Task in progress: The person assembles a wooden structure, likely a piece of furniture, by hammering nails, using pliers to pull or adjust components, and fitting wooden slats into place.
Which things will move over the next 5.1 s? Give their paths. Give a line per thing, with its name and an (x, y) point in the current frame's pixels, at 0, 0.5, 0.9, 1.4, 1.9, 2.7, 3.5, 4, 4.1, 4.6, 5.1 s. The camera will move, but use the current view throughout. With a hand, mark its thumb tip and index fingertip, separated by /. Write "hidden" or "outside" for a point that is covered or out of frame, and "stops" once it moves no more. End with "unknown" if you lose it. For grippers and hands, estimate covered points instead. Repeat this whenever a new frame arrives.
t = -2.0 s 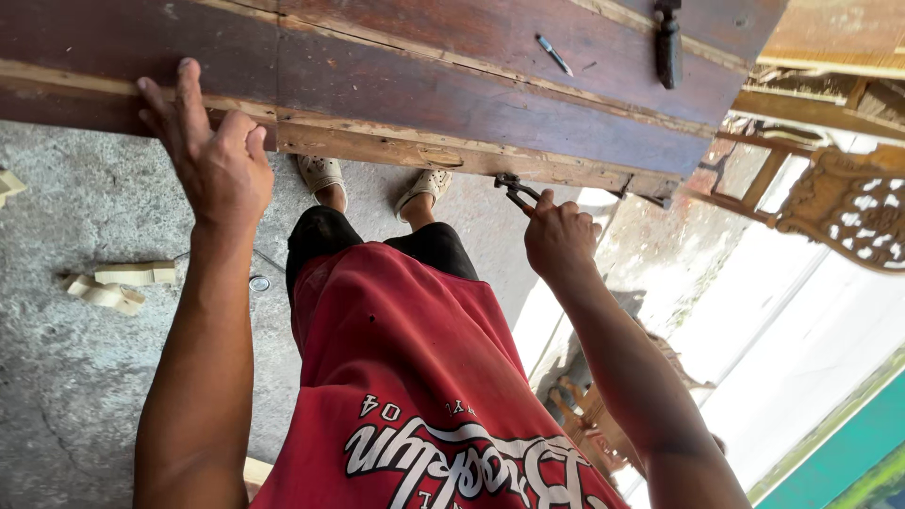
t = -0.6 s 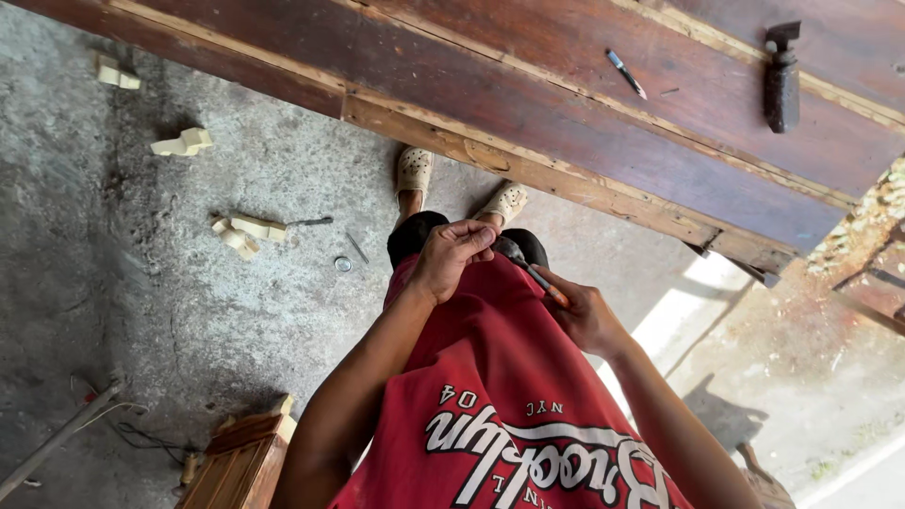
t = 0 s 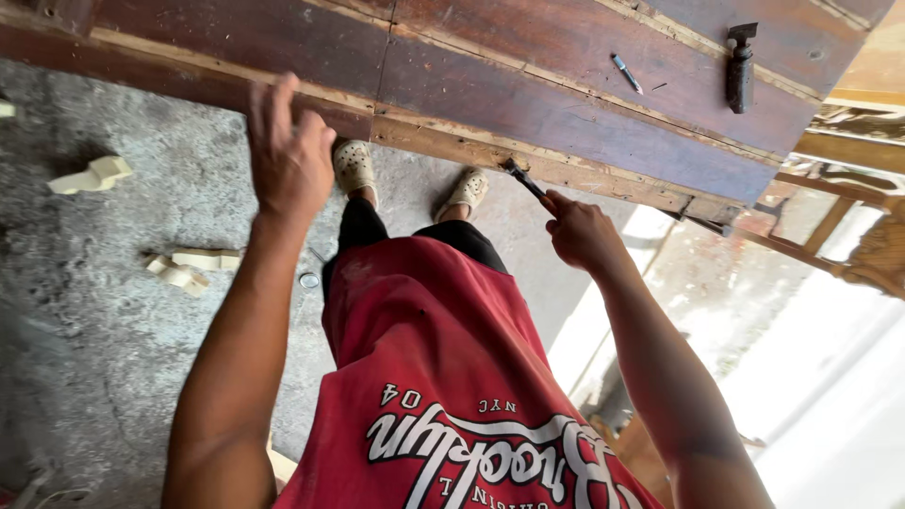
orange-handled pincer pliers: (532, 187) (515, 179) (520, 185) (543, 189) (541, 273) (504, 196) (486, 160) (473, 154) (468, 151) (468, 189) (468, 224)
left hand: (334, 132)/(319, 137) (318, 116)/(305, 127) (320, 116)/(308, 125) (358, 225)/(350, 221) (479, 248)/(480, 242) (342, 177)/(342, 180) (281, 141)/(265, 148) (284, 140)/(263, 153) (284, 140)/(264, 153) (271, 128)/(267, 125) outside
right hand: (552, 221)/(551, 191) (534, 204)/(534, 201) (537, 220)/(529, 191) (563, 214)/(547, 191) (554, 306)/(541, 282) (514, 236)/(515, 208) (498, 182)/(499, 189) (491, 171)/(493, 183) (487, 169)/(488, 170) (474, 273)/(466, 251) (479, 259)/(481, 239)

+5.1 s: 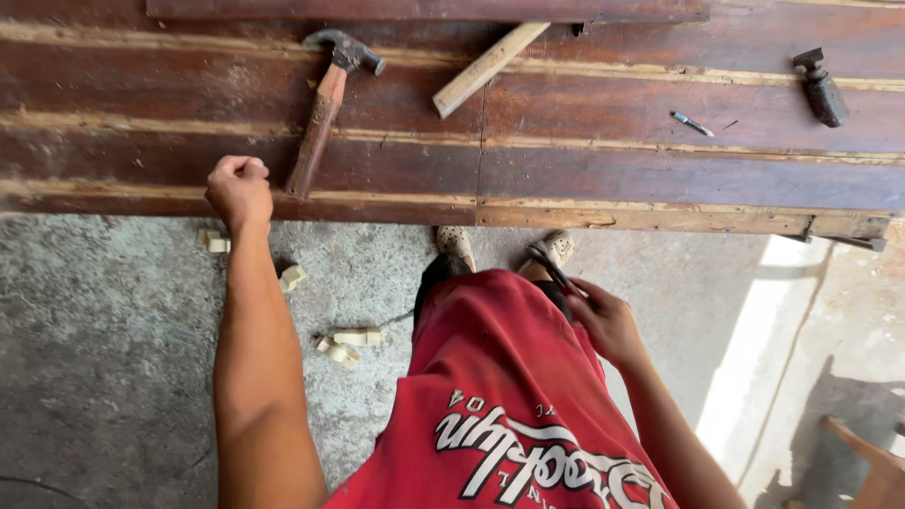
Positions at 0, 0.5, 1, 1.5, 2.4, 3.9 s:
orange-handled pincer pliers: (556, 271) (403, 168) (416, 171) stops
dark-handled wide chisel: (820, 89) (820, 89) (820, 89) (820, 89) (820, 89) (822, 347)
left hand: (260, 165)/(262, 165) (328, 163)/(298, 122) (371, 309)/(364, 297) (481, 323)/(480, 320) (536, 5)/outside (748, 261)/(754, 252)
right hand: (570, 299)/(570, 282) (449, 196)/(427, 167) (579, 448)/(572, 433) (661, 473)/(643, 459) (794, 189)/(807, 165) (802, 359)/(799, 358)

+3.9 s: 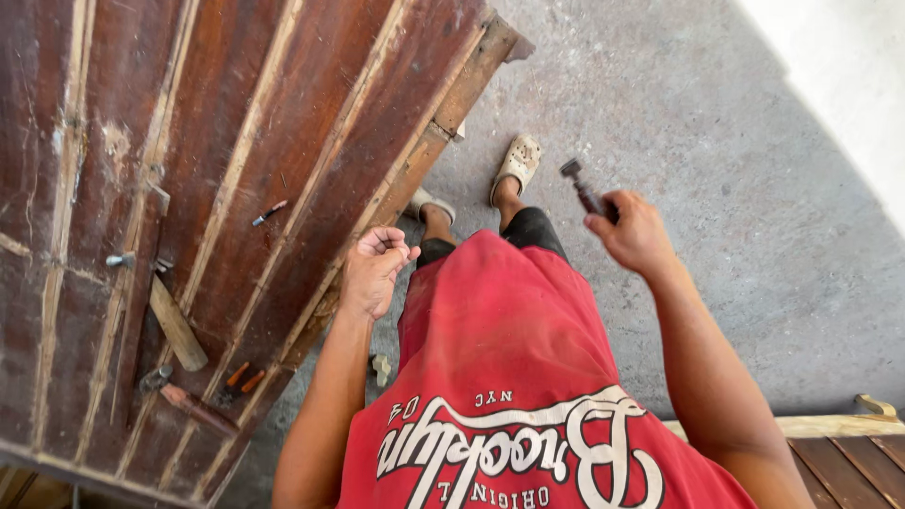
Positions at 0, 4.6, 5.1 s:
dark-handled wide chisel: (588, 194) (389, 235) (389, 234)
right hand: (586, 221)/(602, 205) (395, 254)/(406, 237) (395, 250)/(405, 232)

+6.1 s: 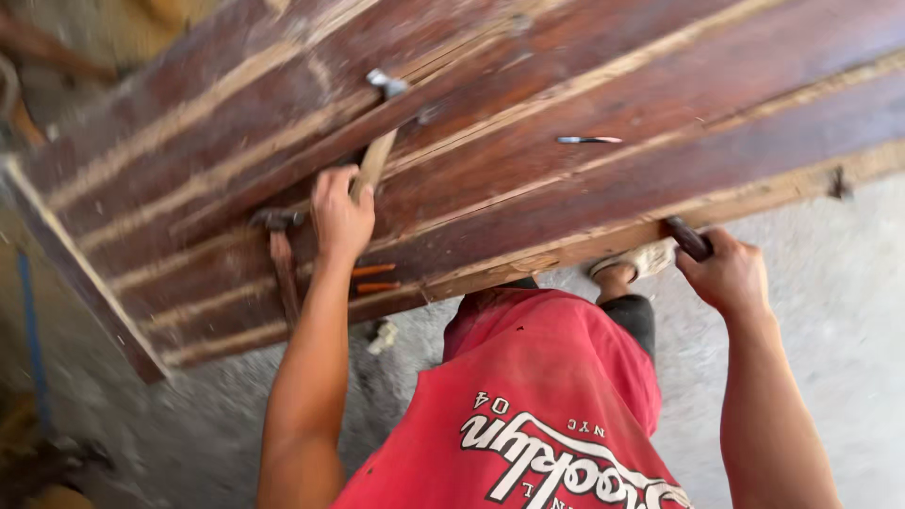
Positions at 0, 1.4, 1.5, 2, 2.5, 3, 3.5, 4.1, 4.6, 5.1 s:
dark-handled wide chisel: (687, 238) (685, 255) (685, 255) (685, 255) (685, 255) (692, 231) (676, 236) (676, 234) (667, 234) (669, 239)
claw hammer with pale wooden handle: (376, 153) (719, 263) (695, 240) (636, 194) (638, 213) (648, 183) (648, 213) (622, 189) (634, 203) (636, 207)
left hand: (373, 194)/(360, 174) (581, 251)/(561, 185) (573, 247)/(561, 169) (562, 247)/(563, 168) (568, 239)/(564, 173) (671, 195)/(658, 162) (673, 220)/(662, 187) (638, 152)/(629, 141) (656, 185)/(654, 173) (661, 185)/(654, 161)
right hand: (681, 252)/(700, 247) (731, 232)/(743, 220) (686, 203)/(699, 204) (592, 145)/(611, 136) (605, 180)/(616, 165) (699, 234)/(726, 207) (669, 250)/(688, 242) (671, 245)/(688, 240) (667, 247)/(685, 245) (666, 252)/(686, 248)

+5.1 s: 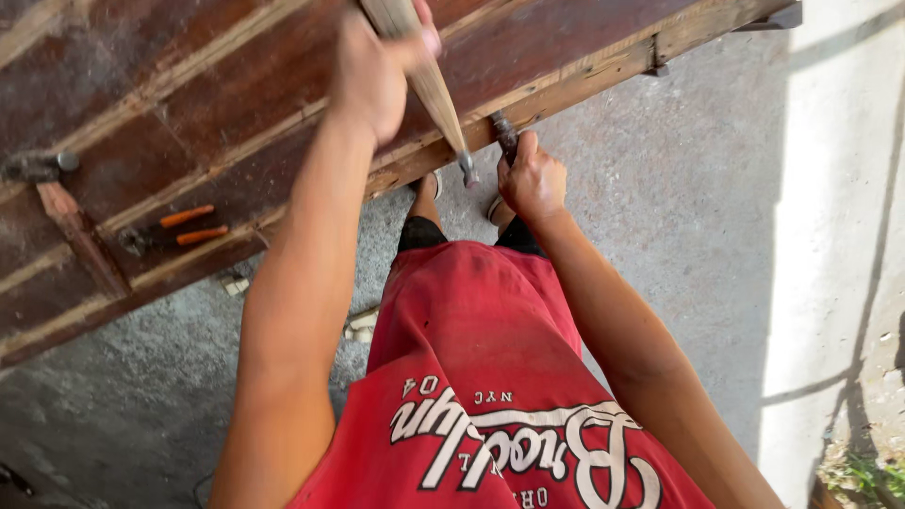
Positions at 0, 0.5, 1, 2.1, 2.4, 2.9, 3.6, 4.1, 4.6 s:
dark-handled wide chisel: (505, 139) (508, 135) (491, 142) (487, 147) (488, 140) (489, 143) (488, 152) (490, 140) (469, 149)
claw hammer with pale wooden handle: (430, 88) (441, 90) (444, 97) (442, 121) (385, 84) (383, 75) (390, 120) (390, 141) (355, 115)
left hand: (435, 50)/(420, 16) (465, 90)/(446, 53) (468, 90)/(452, 55) (470, 138)/(449, 91) (384, 70)/(356, 23) (377, 42)/(358, 4) (408, 119)/(388, 82) (413, 164)/(392, 128) (364, 118)/(328, 76)
right hand: (507, 154)/(523, 147) (508, 150)/(523, 145) (494, 158)/(510, 144) (483, 163)/(502, 160) (486, 155)/(504, 153) (487, 156)/(505, 158) (489, 164)/(504, 163) (490, 162)/(506, 158) (470, 167)/(488, 158)

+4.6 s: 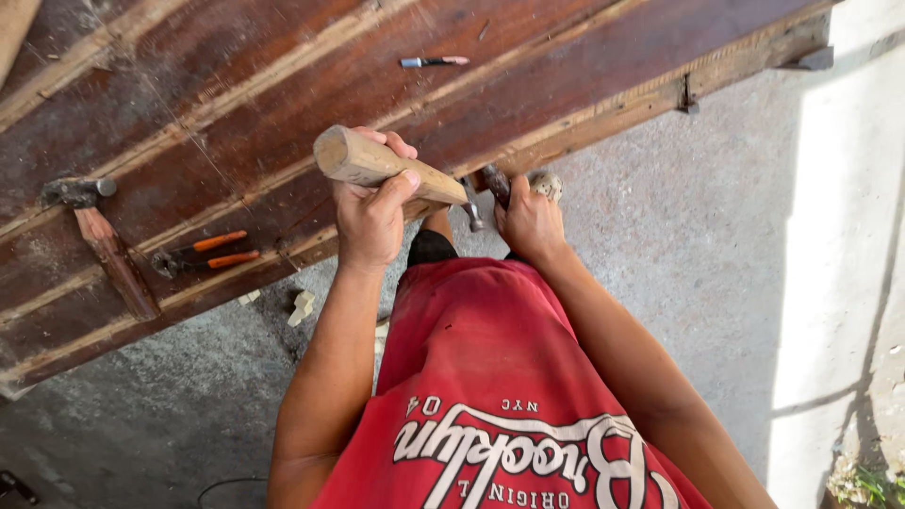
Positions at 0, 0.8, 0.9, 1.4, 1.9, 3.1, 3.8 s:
dark-handled wide chisel: (498, 185) (513, 184) (516, 201) (521, 200) (532, 214) (499, 188) (527, 226)
claw hammer with pale wooden handle: (406, 173) (390, 151) (405, 167) (398, 146) (286, 320) (239, 267) (271, 238)
left hand: (413, 175)/(381, 137) (412, 124)/(397, 112) (425, 151)/(410, 133) (387, 92)/(381, 85) (347, 248)/(281, 202) (270, 254)/(226, 226) (301, 259)/(253, 218)
right hand: (500, 202)/(517, 193) (497, 211)/(523, 206) (501, 222)/(525, 219) (519, 235)/(539, 225) (511, 241)/(539, 236) (488, 220)/(518, 210) (508, 262)/(534, 256)

